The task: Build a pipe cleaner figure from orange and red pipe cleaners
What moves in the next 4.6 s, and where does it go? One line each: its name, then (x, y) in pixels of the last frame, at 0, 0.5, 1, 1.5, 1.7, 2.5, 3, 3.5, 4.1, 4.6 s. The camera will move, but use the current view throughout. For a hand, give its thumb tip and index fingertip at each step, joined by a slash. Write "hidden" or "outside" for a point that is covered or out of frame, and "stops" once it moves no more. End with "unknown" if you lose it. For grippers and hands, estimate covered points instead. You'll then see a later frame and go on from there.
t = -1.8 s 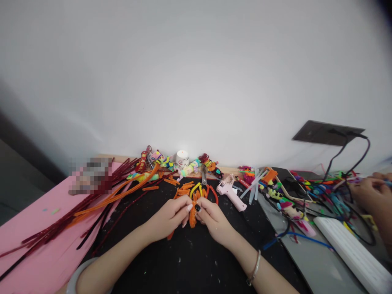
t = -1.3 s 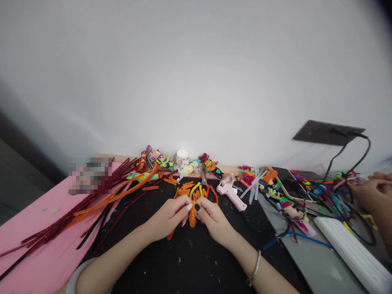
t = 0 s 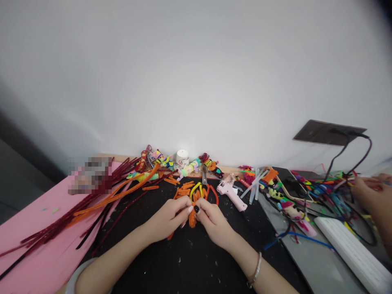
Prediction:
left hand: (193, 207)/(187, 218) (193, 207)/(188, 218) (193, 206)/(187, 215) (193, 208)/(186, 220) (194, 211)/(185, 222) (192, 203)/(188, 216) (191, 204)/(186, 216) (188, 204)/(193, 205) stops
right hand: (196, 209)/(202, 218) (196, 209)/(201, 219) (196, 208)/(201, 217) (200, 202)/(201, 213) (199, 202)/(203, 213) (201, 199)/(203, 211) (199, 201)/(203, 216) (197, 206)/(193, 208) (199, 205)/(194, 206) (200, 202)/(195, 207)

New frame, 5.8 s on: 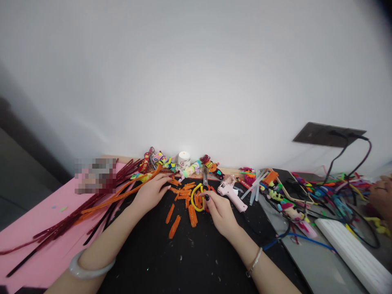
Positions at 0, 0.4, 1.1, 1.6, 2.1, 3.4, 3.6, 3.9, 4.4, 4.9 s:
orange pipe cleaner strip: (202, 195) (201, 196) (202, 197) (202, 198) (195, 205) (196, 199) stops
short orange pipe cleaner piece: (173, 189) (171, 193) (167, 212) (167, 212) hidden hidden hidden hidden hidden hidden
left hand: (169, 184)/(173, 182) (166, 189)/(173, 193) (175, 186)/(176, 193) (170, 184)/(173, 186) (191, 207)/(190, 213) (188, 199)/(187, 208) (187, 195)/(187, 203) (189, 199)/(191, 203) (191, 203)/(193, 206) (189, 201)/(189, 209)
right hand: (208, 198)/(199, 196) (207, 198)/(199, 198) (208, 198)/(205, 209) (208, 198)/(205, 208) (197, 204)/(196, 208) (203, 199)/(202, 203) (202, 199)/(201, 204) (203, 197)/(203, 202) (204, 196)/(204, 200) (205, 197)/(203, 198)

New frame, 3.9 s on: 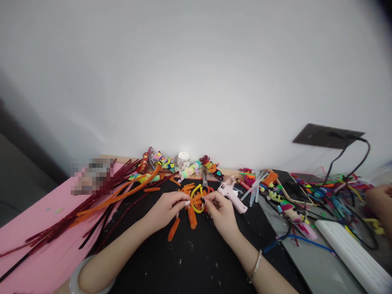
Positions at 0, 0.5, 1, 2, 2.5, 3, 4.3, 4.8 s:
pink hot glue gun: (232, 194) (232, 194) (232, 194) (231, 189) (215, 190) (205, 199) (208, 196) (209, 195)
orange pipe cleaner strip: (197, 198) (197, 201) (196, 200) (189, 193) (185, 184) stops
left hand: (188, 201)/(191, 205) (190, 205)/(192, 208) (188, 202)/(188, 211) (182, 196)/(183, 204) (179, 189)/(180, 196) (180, 190)/(182, 195) (180, 190)/(181, 198) (180, 190)/(180, 199)
right hand: (203, 198)/(203, 203) (204, 197)/(204, 202) (205, 198)/(203, 199) (233, 196)/(235, 192) (211, 198)/(209, 194) (203, 208)/(205, 211) (205, 205)/(197, 196) (205, 204)/(199, 196)

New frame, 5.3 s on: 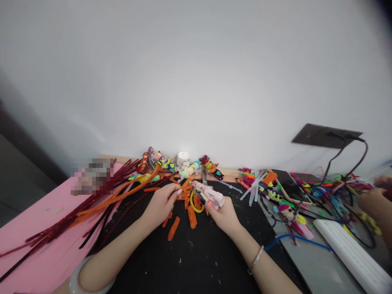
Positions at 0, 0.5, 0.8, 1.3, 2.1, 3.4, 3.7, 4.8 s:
pink hot glue gun: (210, 194) (211, 193) (212, 192) (210, 195) (206, 197) (209, 194) (211, 193) (226, 188)
right hand: (206, 202)/(203, 204) (207, 201)/(205, 206) (208, 201)/(206, 202) (207, 203)/(201, 201) (204, 206)/(198, 204) (206, 203)/(201, 200) (207, 201)/(203, 201) (229, 195)/(231, 188)

